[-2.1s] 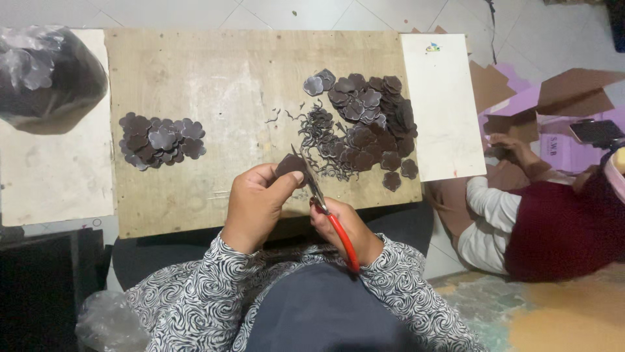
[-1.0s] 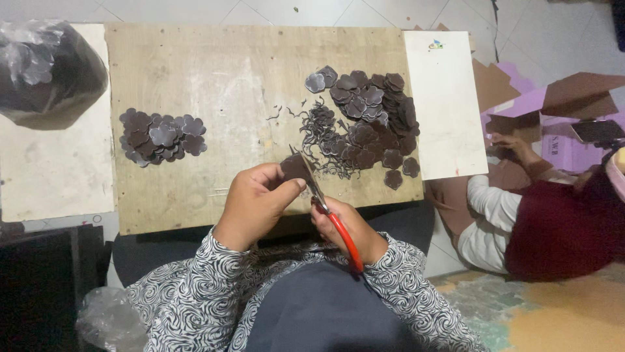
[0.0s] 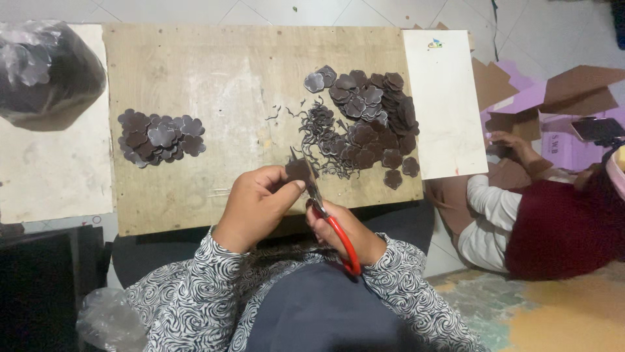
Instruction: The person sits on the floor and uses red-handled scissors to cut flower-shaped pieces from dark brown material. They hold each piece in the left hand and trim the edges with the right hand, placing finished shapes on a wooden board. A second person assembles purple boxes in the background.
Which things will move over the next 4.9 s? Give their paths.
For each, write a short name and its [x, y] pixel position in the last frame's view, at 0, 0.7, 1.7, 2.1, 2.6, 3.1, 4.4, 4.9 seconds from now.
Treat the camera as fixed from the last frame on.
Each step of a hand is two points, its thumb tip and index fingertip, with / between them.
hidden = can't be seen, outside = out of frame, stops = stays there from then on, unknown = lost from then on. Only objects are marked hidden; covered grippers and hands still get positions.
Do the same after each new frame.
red-handled scissors: [324, 213] [331, 208] [340, 207] [334, 211] stops
dark brown flower-shaped piece: [299, 172] [309, 164] [321, 164] [311, 166] [313, 168] [314, 172] [321, 176] [319, 178]
left hand: [299, 185]/[304, 183] [312, 191]/[290, 179] [422, 332]/[424, 309] [317, 175]/[311, 167] [312, 175]/[313, 173] [314, 177]/[315, 175] [320, 178]/[321, 181] [317, 179]/[316, 181]
right hand: [316, 224]/[313, 227] [320, 214]/[316, 218] [334, 216]/[324, 220] [329, 224]/[323, 228] [332, 220]/[306, 196] [334, 223]/[312, 218] [344, 221]/[314, 219] [340, 220]/[321, 227]

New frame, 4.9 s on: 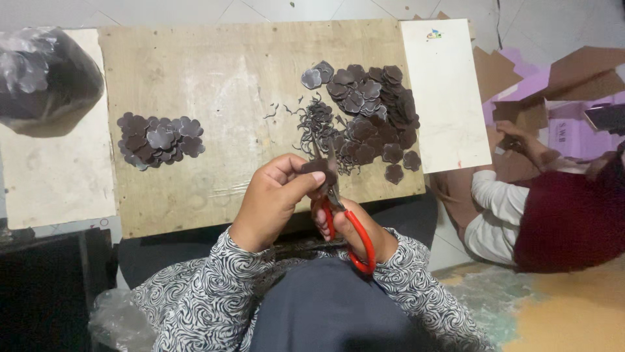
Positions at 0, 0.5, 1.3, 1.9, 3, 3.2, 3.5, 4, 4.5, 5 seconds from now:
dark brown flower-shaped piece: [318, 175] [318, 169] [312, 167] [305, 165] [300, 164] [299, 163] stops
left hand: [317, 176]/[316, 178] [319, 172]/[318, 172] [309, 167]/[311, 167] [300, 163]/[304, 163] [304, 163]/[305, 162] [303, 163]/[304, 162] [301, 162]/[301, 159] [298, 163]/[295, 147] [302, 165]/[291, 145] [301, 167]/[290, 145]
right hand: [340, 216]/[322, 224] [332, 203]/[324, 214] [328, 202]/[323, 213] [325, 201]/[325, 219] [325, 199]/[324, 217] [324, 199]/[321, 217] [323, 200]/[322, 219] [321, 205]/[319, 218] [321, 204]/[319, 216] [322, 209]/[317, 219]

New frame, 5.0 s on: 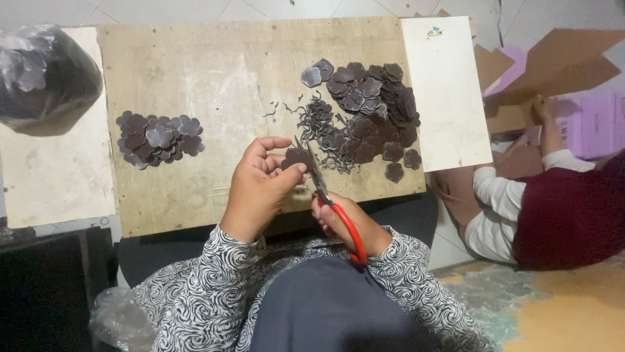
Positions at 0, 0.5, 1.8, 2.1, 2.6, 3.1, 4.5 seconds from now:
dark brown flower-shaped piece: [296, 160] [296, 161] [292, 161] [295, 164] [295, 163] [295, 164] [307, 173]
left hand: [301, 166]/[290, 144] [303, 166]/[290, 143] [295, 165]/[282, 141] [297, 170]/[285, 145] [297, 168]/[284, 144] [299, 171]/[285, 146] [311, 178]/[309, 177]

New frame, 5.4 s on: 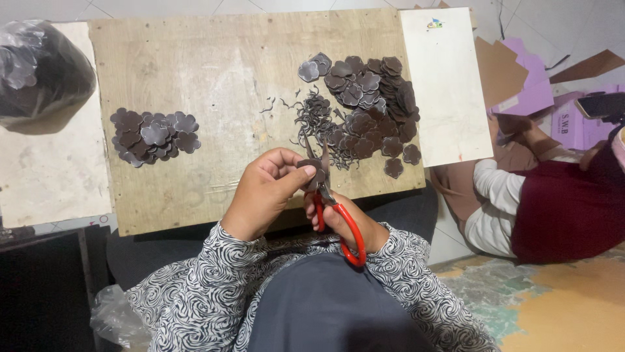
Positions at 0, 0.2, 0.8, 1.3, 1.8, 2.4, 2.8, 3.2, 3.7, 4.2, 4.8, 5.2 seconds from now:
dark brown flower-shaped piece: [311, 173] [309, 172] [312, 170] [312, 168] [309, 165] [303, 164] [298, 164] [297, 165] [295, 166] [294, 167] stops
left hand: [308, 169]/[306, 167] [306, 168]/[306, 165] [307, 167]/[305, 166] [309, 165]/[305, 165] [304, 161]/[302, 161] [299, 160]/[299, 160] [295, 158]/[295, 157] [295, 161]/[295, 159] [294, 160]/[296, 159] [293, 162]/[294, 161] [297, 164]/[295, 160] [296, 166]/[289, 152]
right hand: [327, 210]/[305, 207] [328, 208]/[311, 213] [328, 205]/[315, 212] [324, 198]/[315, 210] [321, 196]/[316, 211] [319, 198]/[315, 212] [319, 201]/[316, 214] [317, 203]/[313, 214] stops

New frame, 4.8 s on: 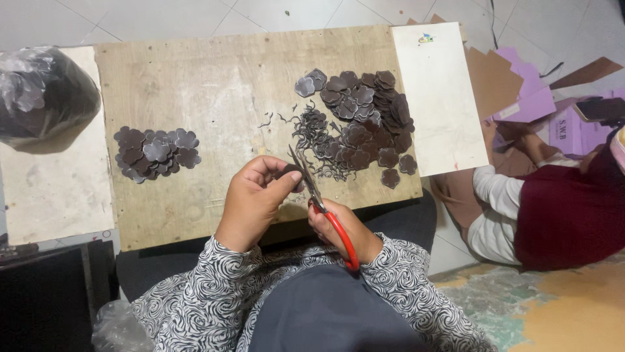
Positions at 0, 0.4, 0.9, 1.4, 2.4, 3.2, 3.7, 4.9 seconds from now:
left hand: [295, 176]/[293, 172] [295, 178]/[288, 165] [292, 178]/[284, 159] stops

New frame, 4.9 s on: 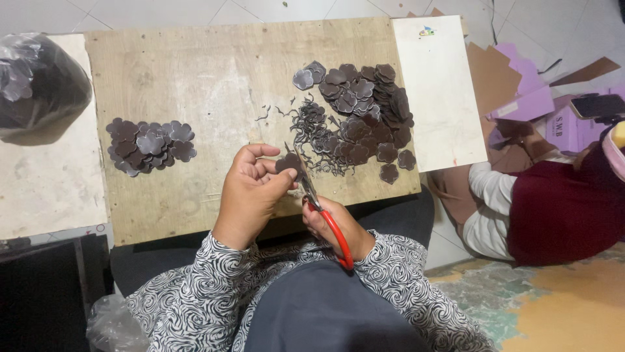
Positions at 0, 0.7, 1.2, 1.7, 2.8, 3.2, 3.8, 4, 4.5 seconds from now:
dark brown flower-shaped piece: [289, 166] [291, 170] [290, 168] [294, 170] [295, 172] [293, 171] [298, 174] stops
left hand: [290, 171]/[278, 151] [291, 176]/[278, 155] [289, 173]/[277, 157] [294, 176]/[283, 158] [294, 175]/[293, 170] [293, 174]/[292, 170] [299, 179]/[295, 177] [300, 177]/[300, 178] [303, 179]/[303, 181]

